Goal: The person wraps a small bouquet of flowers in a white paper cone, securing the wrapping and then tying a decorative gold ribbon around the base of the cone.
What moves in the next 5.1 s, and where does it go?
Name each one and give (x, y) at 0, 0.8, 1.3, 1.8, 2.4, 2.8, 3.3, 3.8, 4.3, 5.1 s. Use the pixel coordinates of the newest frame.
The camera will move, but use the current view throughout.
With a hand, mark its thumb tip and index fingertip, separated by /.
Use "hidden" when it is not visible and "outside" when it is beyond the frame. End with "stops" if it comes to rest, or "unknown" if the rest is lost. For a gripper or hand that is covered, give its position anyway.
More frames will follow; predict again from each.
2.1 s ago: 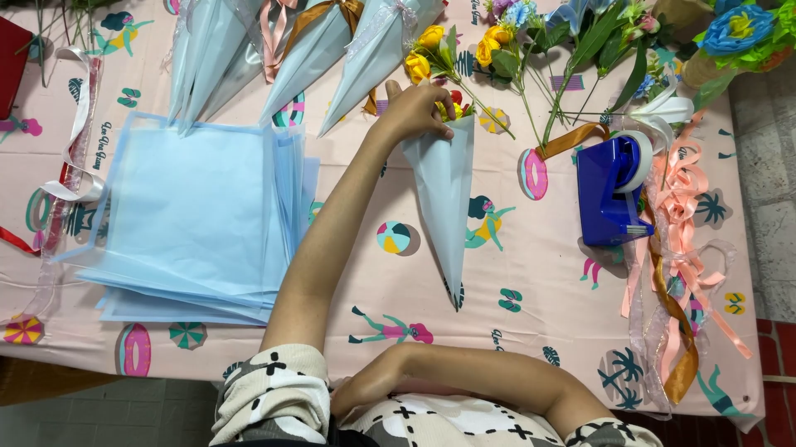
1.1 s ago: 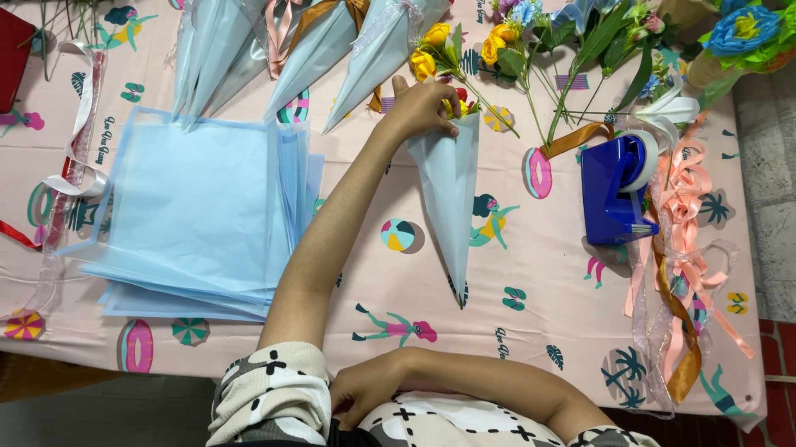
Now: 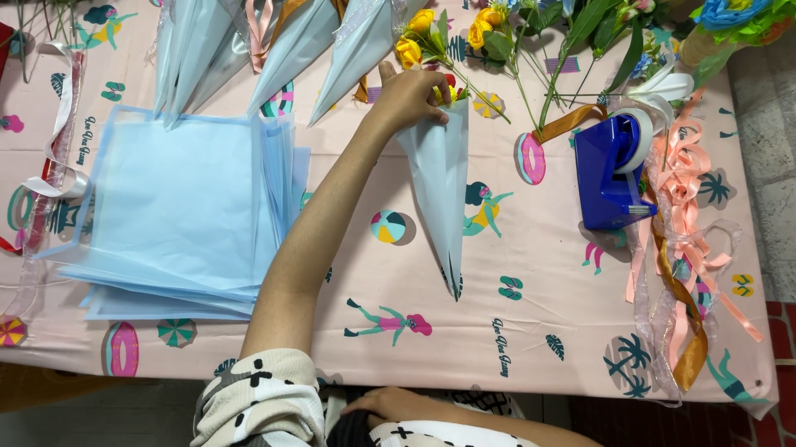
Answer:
red and yellow bouquet in paper cone: (438, 176) (438, 194) (438, 196) (435, 201) (437, 198) (441, 196) (440, 198) (440, 199) (442, 184) (438, 175)
left hand: (451, 120)/(445, 105) (448, 145)/(443, 128) (448, 144)/(443, 126) (446, 149)/(440, 132) (445, 143)/(448, 123) (453, 136)/(449, 138) (450, 149)/(451, 143) (451, 142)/(456, 128) (455, 120)/(459, 110) (455, 110)/(457, 102)
right hand: (366, 420)/(344, 414) (389, 431)/(395, 435) (385, 405)/(409, 407) (388, 396)/(391, 400) (436, 264)/(429, 237) (435, 269)/(429, 242) (443, 276)/(444, 244) (443, 276)/(459, 252) (432, 248)/(445, 256) (421, 201)/(440, 180)

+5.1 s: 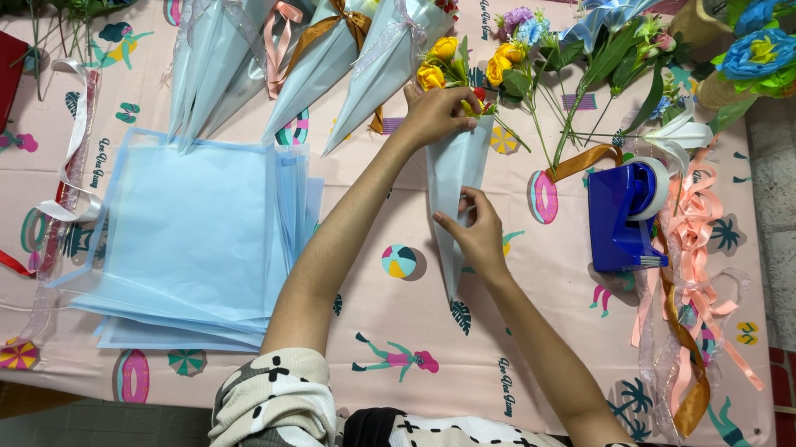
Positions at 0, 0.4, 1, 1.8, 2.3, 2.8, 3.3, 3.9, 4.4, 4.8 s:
red and yellow bouquet in paper cone: (455, 190) (453, 190) (459, 191) (465, 194) (464, 194) (463, 196) (464, 196) (463, 196) (463, 198) (466, 218)
left hand: (476, 122)/(479, 114) (472, 124)/(476, 116) (481, 129)/(474, 130) (471, 143)/(474, 131) (474, 141)/(464, 132) (479, 141)/(473, 132) (479, 142)/(475, 134) (477, 141)/(475, 133) (475, 141)/(472, 138) (475, 167)/(475, 155)
right hand: (436, 217)/(457, 195) (444, 221)/(436, 195) (457, 234)/(461, 226) (478, 287)/(482, 276) (651, 252)/(656, 244) (659, 241)/(651, 249) (658, 247)/(661, 250) (649, 276)/(652, 276) (662, 280)/(661, 281) (487, 254)/(470, 245)

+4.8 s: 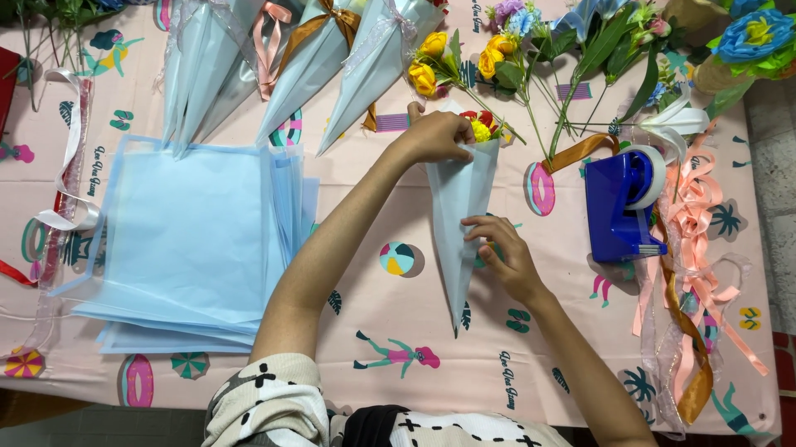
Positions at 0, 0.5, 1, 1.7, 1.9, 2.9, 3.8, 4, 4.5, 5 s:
right hand: (482, 245)/(465, 237) (455, 216)/(469, 199) (473, 192)/(466, 189) (478, 159)/(479, 156) (473, 156)/(475, 154) (456, 146)/(479, 107) (463, 140)/(464, 138) (465, 139)/(466, 139) (480, 158)/(478, 161) (479, 159)/(476, 160)

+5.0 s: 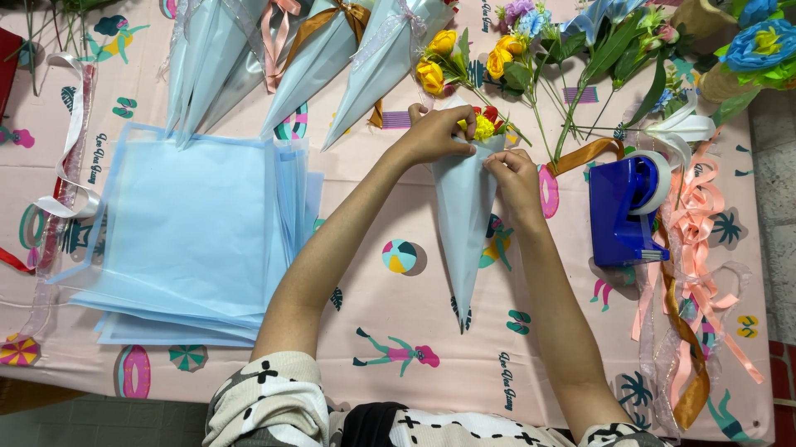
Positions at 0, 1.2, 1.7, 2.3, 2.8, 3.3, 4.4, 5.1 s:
left hand: (474, 153)/(472, 135) (478, 151)/(476, 138) (480, 154)/(478, 135) (477, 148)/(478, 128) (473, 147)/(477, 127) (476, 146)/(477, 126) (479, 132)/(454, 95) (432, 135)/(421, 119)
right hand: (487, 161)/(484, 162) (479, 163)/(480, 164) (481, 164)/(480, 166) (477, 159)/(481, 149) (465, 175)/(475, 164) (467, 179)/(472, 180) (472, 203)/(491, 173) (474, 149)/(520, 118)

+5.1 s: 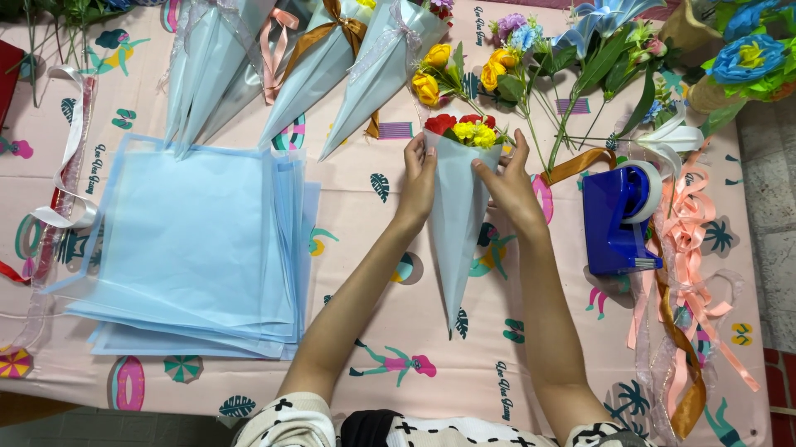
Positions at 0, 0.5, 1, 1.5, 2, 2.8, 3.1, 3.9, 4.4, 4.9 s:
red and yellow bouquet in paper cone: (460, 211) (473, 207) (472, 175) (472, 181) (468, 195) (470, 183) (460, 177) (473, 201) (464, 221) (457, 225)
left hand: (432, 147)/(420, 132) (429, 150)/(429, 125) (431, 151)/(429, 107) (423, 164)/(410, 115) (412, 157)/(417, 120) (426, 170)/(422, 139) (459, 195)/(419, 144) (446, 181)/(432, 138) (448, 173)/(442, 157) (444, 167)/(443, 164)
right hand: (473, 161)/(518, 130) (500, 148)/(527, 124) (503, 154)/(511, 116) (495, 194)/(538, 130) (535, 209)/(551, 159) (488, 186)/(553, 135) (481, 185)/(565, 129) (467, 202)/(536, 137) (459, 205)/(519, 129) (452, 205)/(490, 132)

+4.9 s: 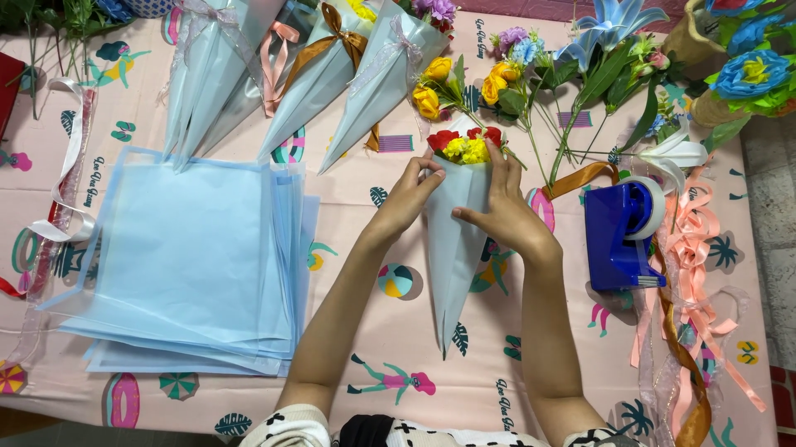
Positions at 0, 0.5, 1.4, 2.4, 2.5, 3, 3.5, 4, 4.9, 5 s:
red and yellow bouquet in paper cone: (456, 230) (454, 231) (454, 230) (455, 222) (455, 220) (454, 212) (458, 217) stops
long gold ribbon: (668, 310) (668, 310) (668, 310) (668, 310) (668, 310) (668, 310) (668, 310) (668, 310) (678, 276) (679, 275)
left hand: (444, 172)/(443, 168) (439, 174)/(440, 167) (449, 185)/(425, 152) (457, 189)/(437, 153) (459, 190)/(443, 154) (465, 209)/(455, 169) (464, 217)/(455, 175) stops
right hand: (452, 210)/(489, 138) (461, 210)/(479, 153) (461, 203)/(477, 172) (464, 204)/(473, 191) (469, 199)/(476, 187) (466, 191)/(472, 180) (574, 197)/(568, 174) (732, 224)/(719, 214) (657, 228)/(655, 224) (666, 226)/(661, 224)

